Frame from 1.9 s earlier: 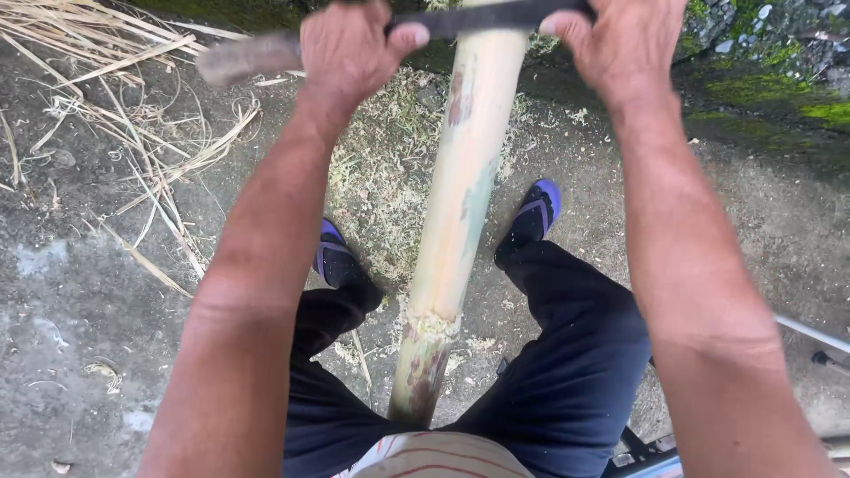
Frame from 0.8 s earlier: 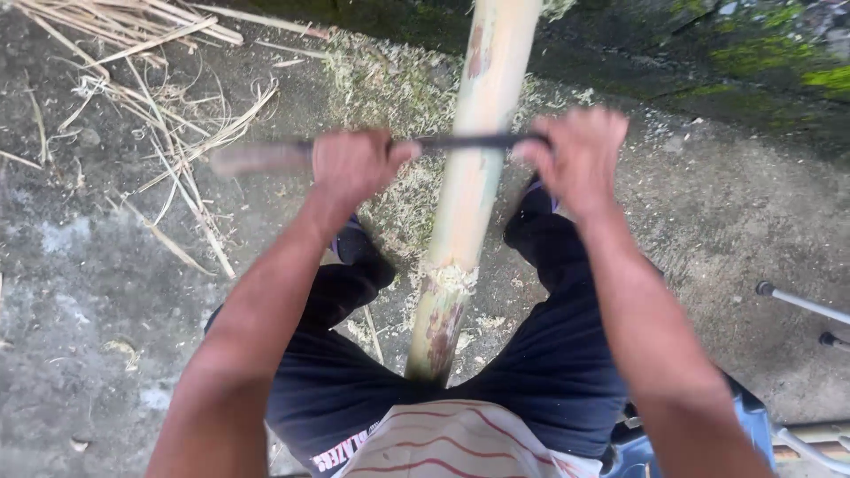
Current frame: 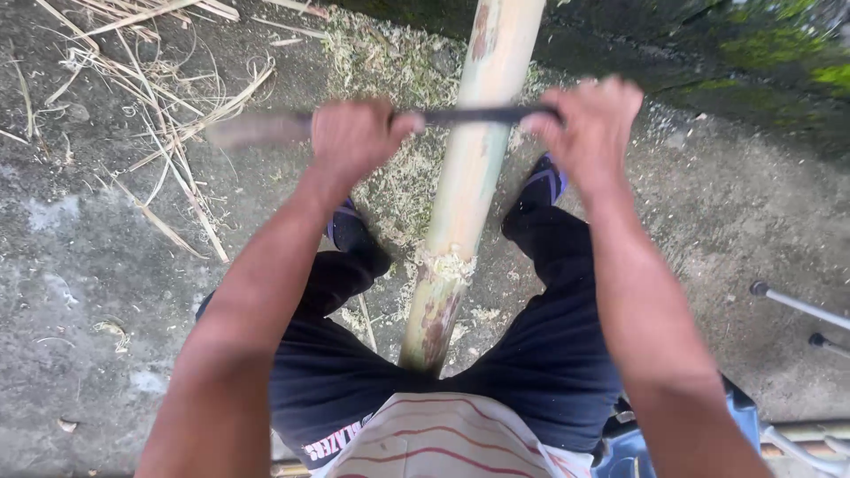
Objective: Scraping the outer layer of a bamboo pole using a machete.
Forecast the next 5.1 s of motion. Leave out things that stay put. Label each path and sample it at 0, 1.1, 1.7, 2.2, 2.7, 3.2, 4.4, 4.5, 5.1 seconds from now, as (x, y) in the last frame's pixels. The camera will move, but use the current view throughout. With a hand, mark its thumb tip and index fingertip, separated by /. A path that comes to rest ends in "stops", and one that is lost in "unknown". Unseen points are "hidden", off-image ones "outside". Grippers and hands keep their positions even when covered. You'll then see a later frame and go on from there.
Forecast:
machete with wooden handle: (425, 118) (408, 215) (410, 161) (431, 62) (407, 203) (412, 194) (413, 194) (411, 230) (413, 211)
left hand: (425, 121)/(378, 140) (405, 221)/(364, 231) (408, 169)/(365, 180) (429, 74)/(389, 88) (403, 199)/(365, 212) (396, 204)/(367, 211) (403, 212)/(367, 216) (400, 225)/(365, 226) (403, 220)/(373, 214)
right hand: (521, 130)/(545, 111) (494, 225)/(520, 202) (498, 176)/(524, 153) (535, 74)/(559, 50) (492, 205)/(515, 183) (481, 216)/(507, 185) (492, 220)/(511, 190) (483, 251)/(506, 225) (521, 235)/(557, 194)

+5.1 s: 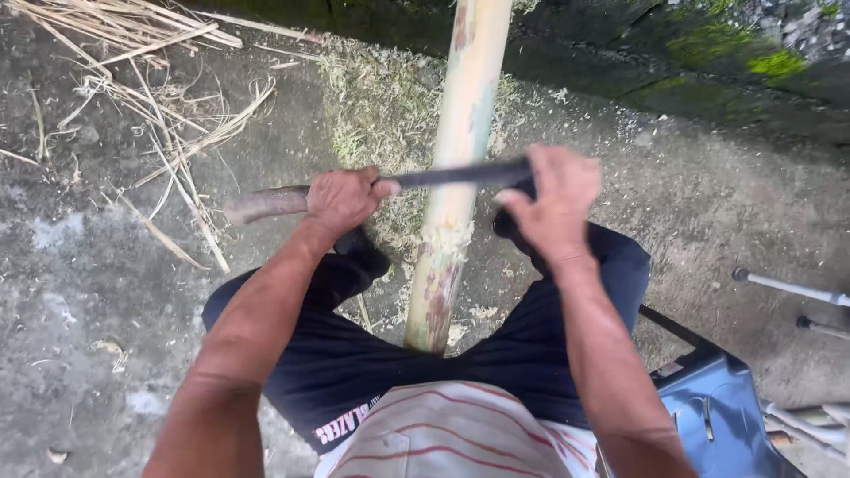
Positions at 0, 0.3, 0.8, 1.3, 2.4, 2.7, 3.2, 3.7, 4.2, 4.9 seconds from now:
machete with wooden handle: (409, 181) (406, 199) (401, 225) (406, 202) (412, 215) (408, 198) (423, 196) (426, 175) (424, 114) (427, 170)
left hand: (400, 190)/(372, 191) (401, 207)/(376, 207) (403, 222)/(377, 219) (418, 200)/(384, 207) (423, 205)/(392, 204) (417, 197)/(391, 200) (415, 199)/(390, 202) (417, 198)/(397, 206) (423, 129)/(399, 141) (436, 172)/(409, 172)
right hand: (509, 194)/(539, 153) (650, 210)/(668, 196) (639, 208)/(647, 202) (638, 200)/(647, 193) (640, 203)/(648, 198) (639, 206)/(649, 200) (641, 200)/(647, 195) (637, 200)/(645, 194) (637, 196)/(644, 190) (511, 180)/(526, 151)

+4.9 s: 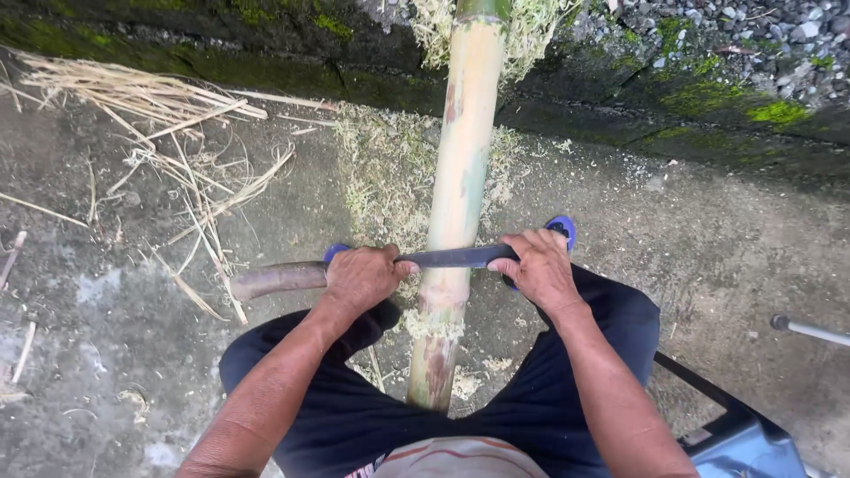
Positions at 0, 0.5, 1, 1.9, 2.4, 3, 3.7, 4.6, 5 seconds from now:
machete with wooden handle: (409, 260) (435, 85) (435, 63) (428, 110) (427, 67) (412, 228) (421, 153) (421, 172) (413, 277)
left hand: (416, 264)/(392, 261) (433, 95)/(396, 106) (442, 71)/(409, 76) (415, 122)/(388, 138) (442, 73)/(411, 79) (426, 232)/(392, 244) (415, 155)/(388, 167) (418, 181)/(386, 187) (407, 283)/(376, 293)
right hand: (491, 267)/(506, 237) (510, 89)/(528, 65) (516, 62)/(528, 34) (489, 100)/(508, 72) (515, 79)/(534, 52) (495, 230)/(504, 205) (513, 161)/(528, 145) (504, 179)/(525, 157) (493, 276)/(510, 251)

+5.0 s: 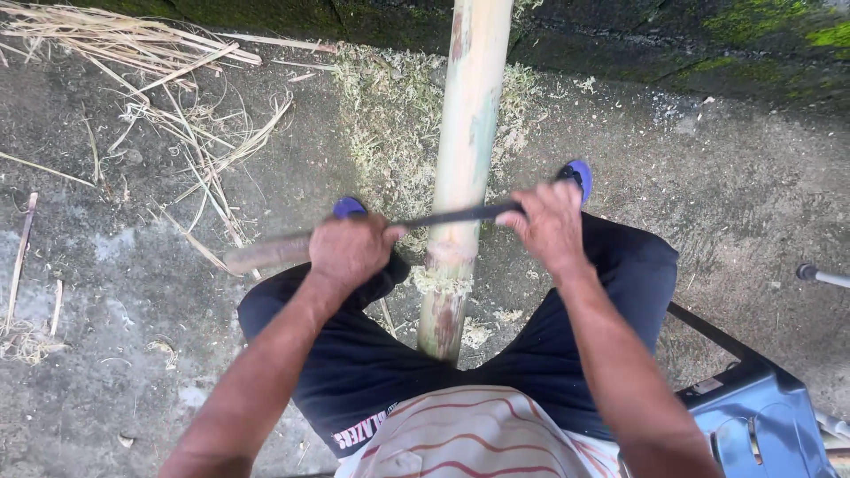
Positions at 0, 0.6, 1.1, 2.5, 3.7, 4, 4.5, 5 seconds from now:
machete with wooden handle: (412, 223) (414, 68) (415, 84) (403, 248) (416, 169) outside (429, 79) (404, 260)
left hand: (404, 230)/(373, 241) (406, 73)/(366, 91) (408, 96)/(371, 108) (391, 251)/(363, 258) (398, 178)/(373, 190) (417, 6)/(386, 26) (411, 96)/(387, 102) (383, 261)/(365, 262)
right hand: (496, 220)/(515, 194) (510, 70)/(533, 49) (508, 83)/(533, 65) (483, 244)/(505, 224) (492, 167)/(512, 140) outside (510, 75)/(531, 43) (466, 261)/(483, 234)

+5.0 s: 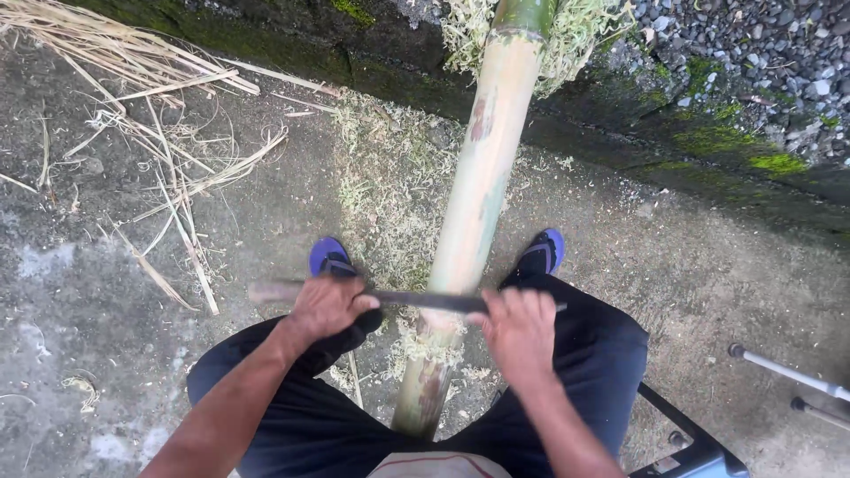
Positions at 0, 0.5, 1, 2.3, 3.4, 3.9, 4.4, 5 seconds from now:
machete with wooden handle: (404, 297) (453, 81) (442, 165) (407, 302) (411, 291) (410, 268) (412, 282) (411, 287)
left hand: (381, 296)/(356, 293) (429, 95)/(402, 110) (421, 177)/(397, 180) (392, 292)/(366, 285) (402, 283)/(373, 277) (412, 281)/(383, 272) (417, 278)/(380, 277) (422, 292)/(387, 290)
right hand: (471, 307)/(490, 281) (523, 78)/(541, 56) (502, 167)/(521, 140) (471, 310)/(493, 284) (488, 305)/(506, 285) (496, 290)/(512, 267) (497, 302)/(514, 282) (491, 307)/(509, 289)

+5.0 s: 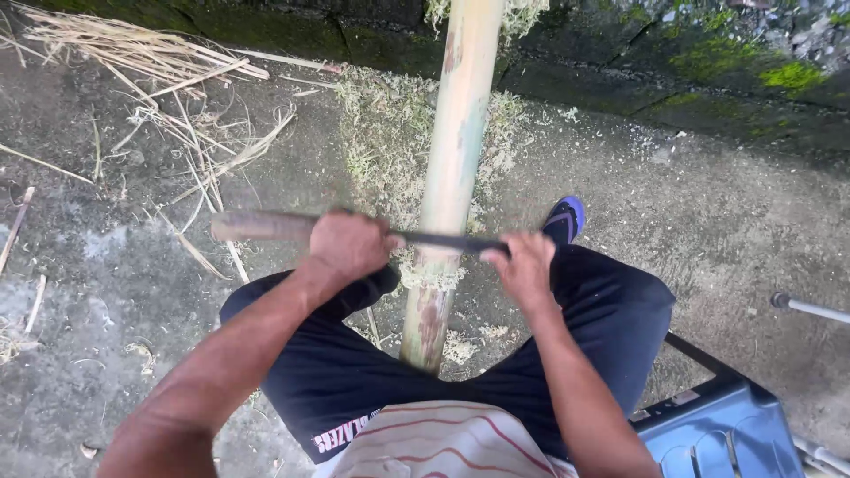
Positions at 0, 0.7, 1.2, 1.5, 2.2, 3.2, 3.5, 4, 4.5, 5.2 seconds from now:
machete with wooden handle: (398, 236) (399, 224) (400, 269) (406, 261) (412, 233) (406, 248) (410, 249) (415, 246) (421, 239) (426, 244)
left hand: (405, 234)/(374, 237) (382, 234)/(370, 217) (347, 264)/(345, 258) (356, 252)/(355, 244) (365, 247)/(360, 238) (357, 251)/(358, 240) (358, 245)/(358, 236) (358, 239)/(355, 235) (374, 256)/(375, 249) (386, 259)/(386, 245)
right hand: (481, 255)/(500, 237) (497, 223)/(507, 209) (504, 277)/(507, 260) (516, 257)/(514, 244) (524, 250)/(524, 247) (519, 261)/(519, 252) (521, 260)/(520, 253) (524, 240)/(524, 232) (524, 242)/(526, 241) (524, 235)/(533, 220)

